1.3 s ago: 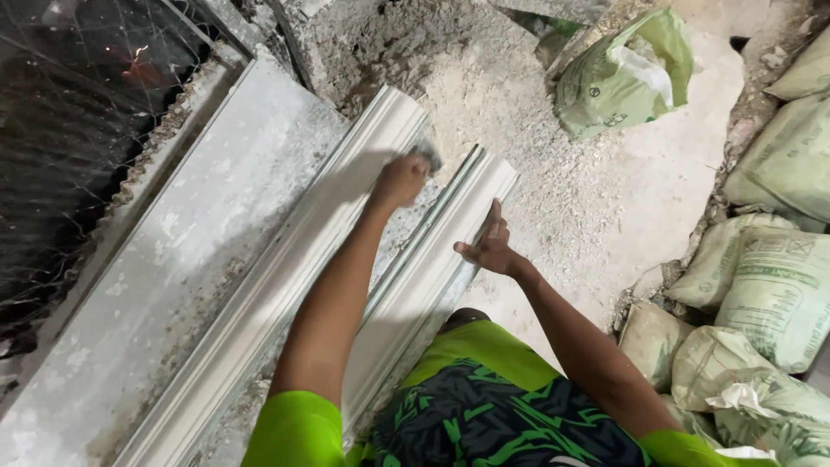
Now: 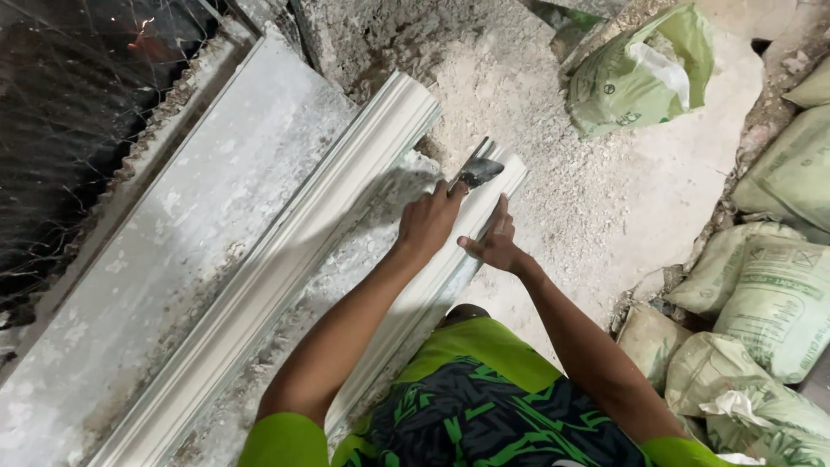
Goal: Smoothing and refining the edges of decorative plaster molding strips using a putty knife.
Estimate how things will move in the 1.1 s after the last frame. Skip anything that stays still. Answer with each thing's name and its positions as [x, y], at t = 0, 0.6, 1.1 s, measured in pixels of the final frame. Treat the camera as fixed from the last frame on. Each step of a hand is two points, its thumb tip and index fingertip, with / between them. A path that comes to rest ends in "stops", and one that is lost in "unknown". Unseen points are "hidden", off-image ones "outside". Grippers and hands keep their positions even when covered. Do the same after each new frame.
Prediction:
metal putty knife: [477, 173] [477, 170] [463, 185]
left hand: [450, 207]/[458, 187] [453, 195]/[457, 184] [443, 211]/[444, 201]

